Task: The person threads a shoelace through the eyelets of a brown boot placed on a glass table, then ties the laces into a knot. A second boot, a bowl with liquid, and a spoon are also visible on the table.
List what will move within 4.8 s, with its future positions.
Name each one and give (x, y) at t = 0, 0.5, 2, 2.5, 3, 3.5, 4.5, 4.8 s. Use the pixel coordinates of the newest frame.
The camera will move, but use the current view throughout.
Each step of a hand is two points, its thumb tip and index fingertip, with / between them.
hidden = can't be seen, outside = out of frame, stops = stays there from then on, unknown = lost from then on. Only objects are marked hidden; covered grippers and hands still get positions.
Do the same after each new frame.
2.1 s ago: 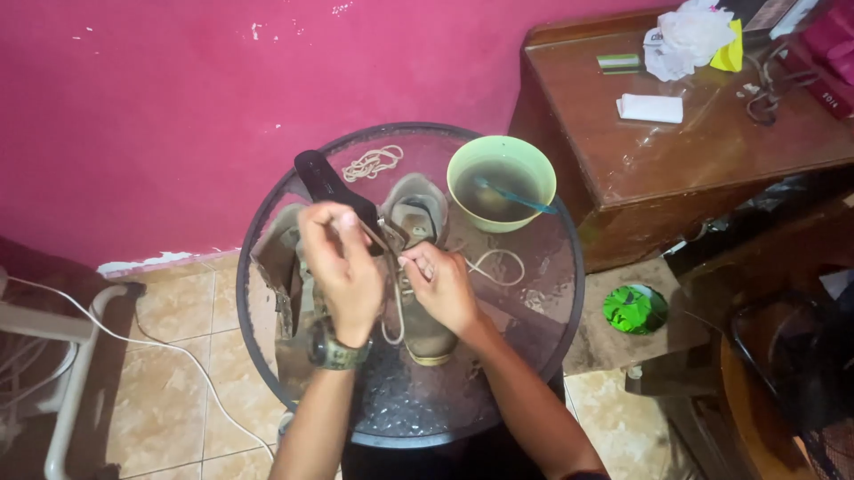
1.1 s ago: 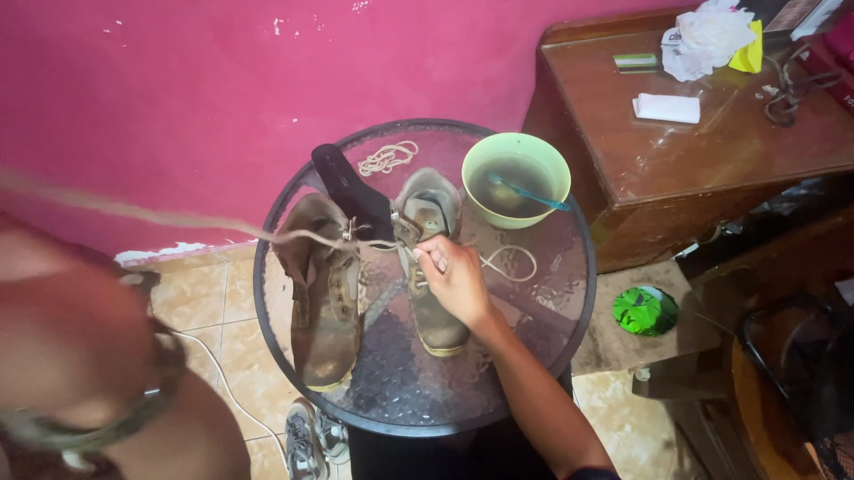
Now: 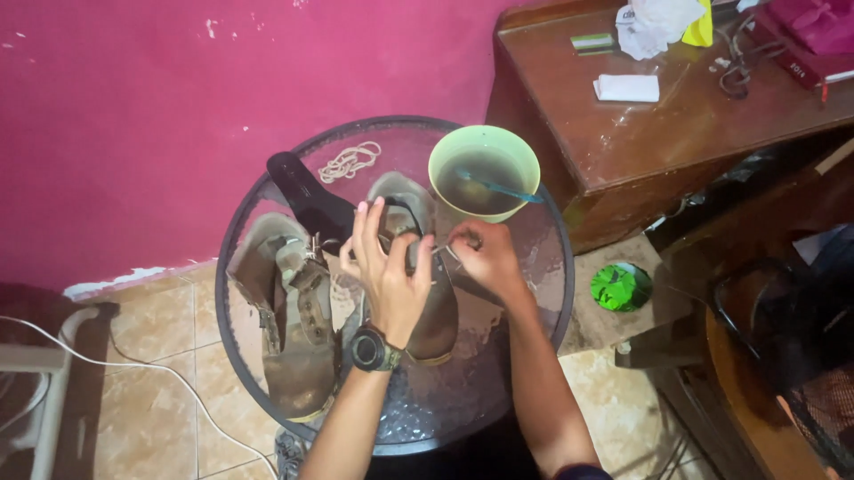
left hand: (427, 238)/(415, 235) (408, 243)/(404, 236) stops
right hand: (457, 241)/(453, 238) (463, 268)/(460, 261) (435, 249)/(435, 238) (434, 250)/(434, 242) (434, 248)/(435, 241) (431, 248)/(430, 243) (425, 250)/(444, 252) (427, 249)/(441, 254)

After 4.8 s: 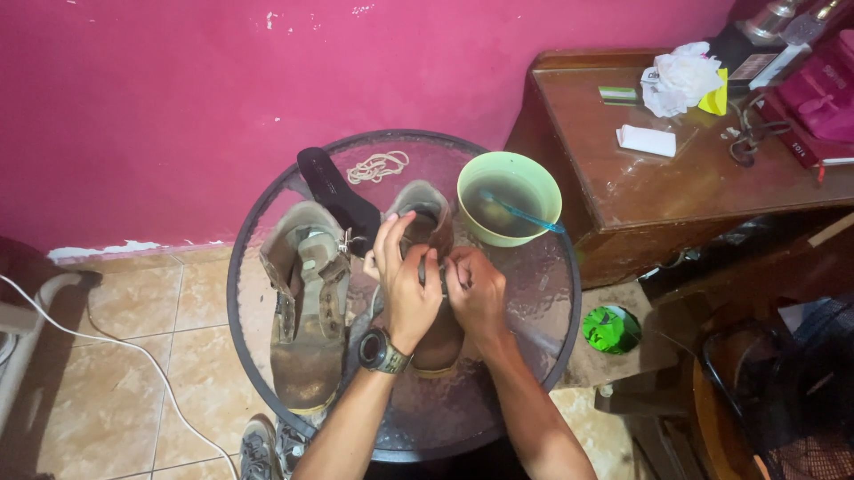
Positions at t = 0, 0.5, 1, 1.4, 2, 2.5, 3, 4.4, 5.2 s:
left hand: (432, 256)/(431, 251) (432, 256)/(431, 253) (422, 252)/(419, 251) (425, 256)/(423, 255) (426, 255)/(424, 252) (424, 256)/(422, 254) (422, 256)/(421, 255) (426, 258)/(424, 257) (444, 270)/(440, 259)
right hand: (447, 261)/(460, 268) (448, 266)/(464, 270) (445, 262)/(455, 259) (441, 266)/(443, 259) (441, 266)/(445, 259) (442, 263)/(447, 258) (443, 262)/(447, 255) (441, 263)/(456, 248) (457, 257)/(459, 252)

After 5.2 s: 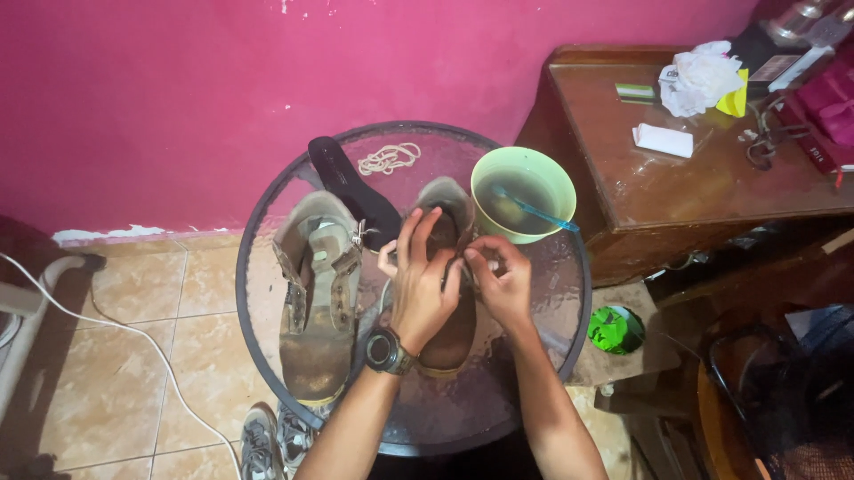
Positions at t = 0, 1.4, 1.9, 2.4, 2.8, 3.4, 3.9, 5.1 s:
beige shoelace: (467, 259) (563, 227) (570, 277) (491, 272) (483, 260) (455, 284) stops
left hand: (459, 265)/(455, 254) (465, 267)/(459, 264) (465, 279)/(459, 267) (463, 277)/(455, 269) (466, 281)/(456, 271) (444, 257)/(417, 247) (428, 257)/(420, 250) (418, 253)/(416, 254)
right hand: (470, 252)/(472, 247) outside/(842, 151) (829, 245)/(811, 229) (496, 281)/(499, 258) (486, 250)/(486, 249) (455, 275)/(486, 240) (456, 265)/(484, 231) (487, 248)/(485, 246)

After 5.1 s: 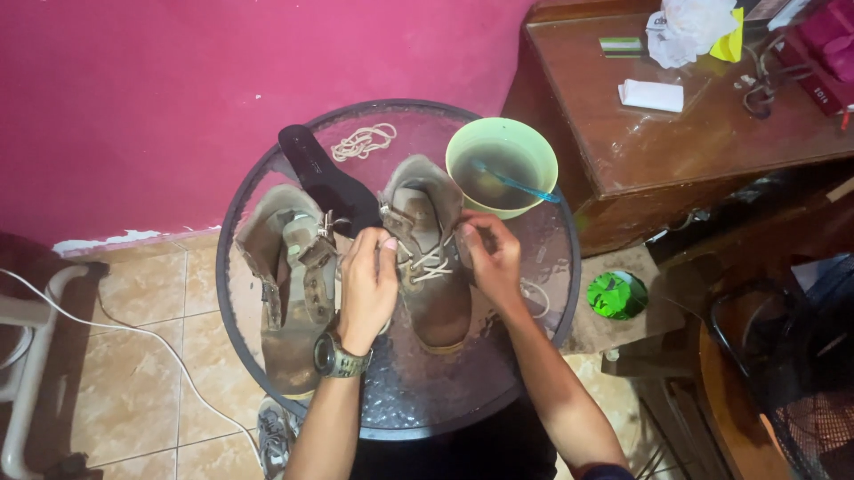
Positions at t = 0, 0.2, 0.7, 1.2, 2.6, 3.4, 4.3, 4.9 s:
beige shoelace: (430, 265) (432, 265) (431, 266) (432, 265) (465, 264) (421, 261) (431, 263) (426, 255)
left hand: (389, 240)/(388, 241) (391, 241)/(389, 244) (394, 240)/(391, 240) (405, 244)/(404, 236) (415, 253)/(413, 237) (397, 252)/(405, 234) (399, 247)/(396, 233) (392, 240)/(386, 223)
right hand: (466, 228)/(464, 226) (468, 227)/(465, 222) (444, 239)/(456, 221) (463, 234)/(461, 222) (514, 355)/(522, 336) (423, 273)/(446, 267) (483, 323)/(455, 307) (456, 248)/(448, 255)

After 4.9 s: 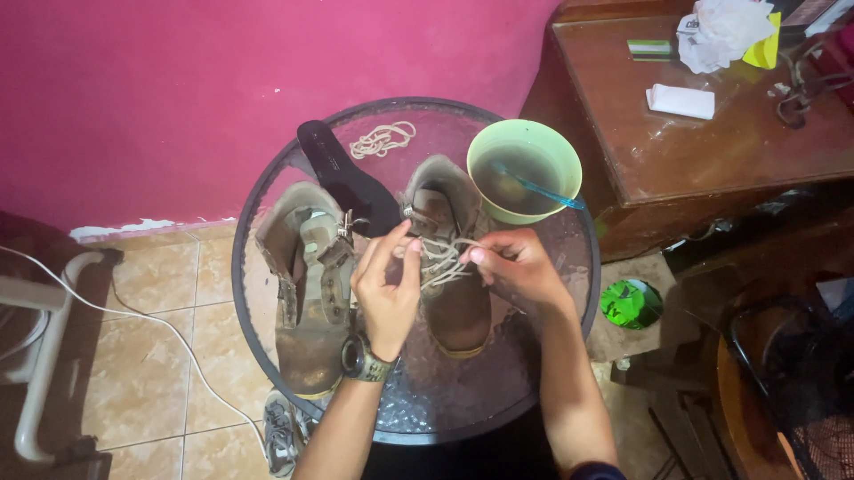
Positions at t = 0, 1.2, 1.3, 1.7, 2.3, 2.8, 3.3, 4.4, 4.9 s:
beige shoelace: (444, 260) (439, 258) (440, 258) (439, 263) (447, 261) (445, 260) (435, 266) (481, 217) (486, 223)
left hand: (411, 244)/(406, 226) (428, 229)/(410, 215) (429, 232)/(413, 215) (422, 231)/(408, 220) (419, 232)/(415, 224) (426, 238)/(406, 216) (402, 247)/(399, 225) (424, 243)/(419, 222) (427, 240)/(421, 222)
right hand: (474, 253)/(466, 260) (456, 236)/(450, 227) (459, 231)/(448, 231) (457, 252)/(453, 250) (465, 218)/(458, 202) (437, 232)/(435, 220) (448, 214)/(449, 205) (674, 162)/(666, 158) (741, 168)/(725, 174)

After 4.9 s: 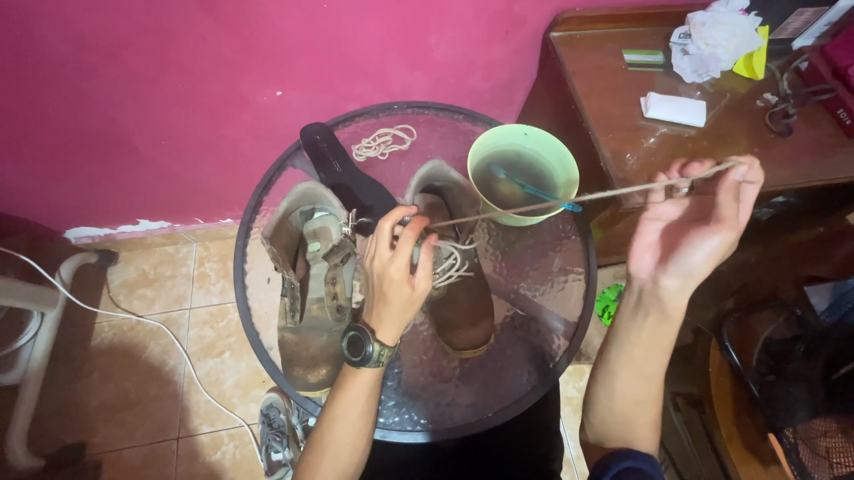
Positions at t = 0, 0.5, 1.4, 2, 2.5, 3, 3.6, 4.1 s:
beige shoelace: (487, 224) (452, 254) (450, 251) (452, 247) (453, 247) (453, 248) (453, 248) (446, 256)
left hand: (430, 239)/(424, 221) (424, 247)/(432, 219) (418, 239)/(419, 231) (420, 239)/(419, 225) (422, 238)/(426, 219) (420, 243)/(424, 220) (416, 239)/(423, 220) (411, 247)/(404, 225)
right hand: (733, 172)/(718, 177) (477, 260)/(472, 239) (496, 231)/(499, 223) (522, 235)/(518, 229) (534, 227)/(531, 222) (537, 225)/(535, 222) (537, 235)/(537, 230) (489, 256)/(499, 245)

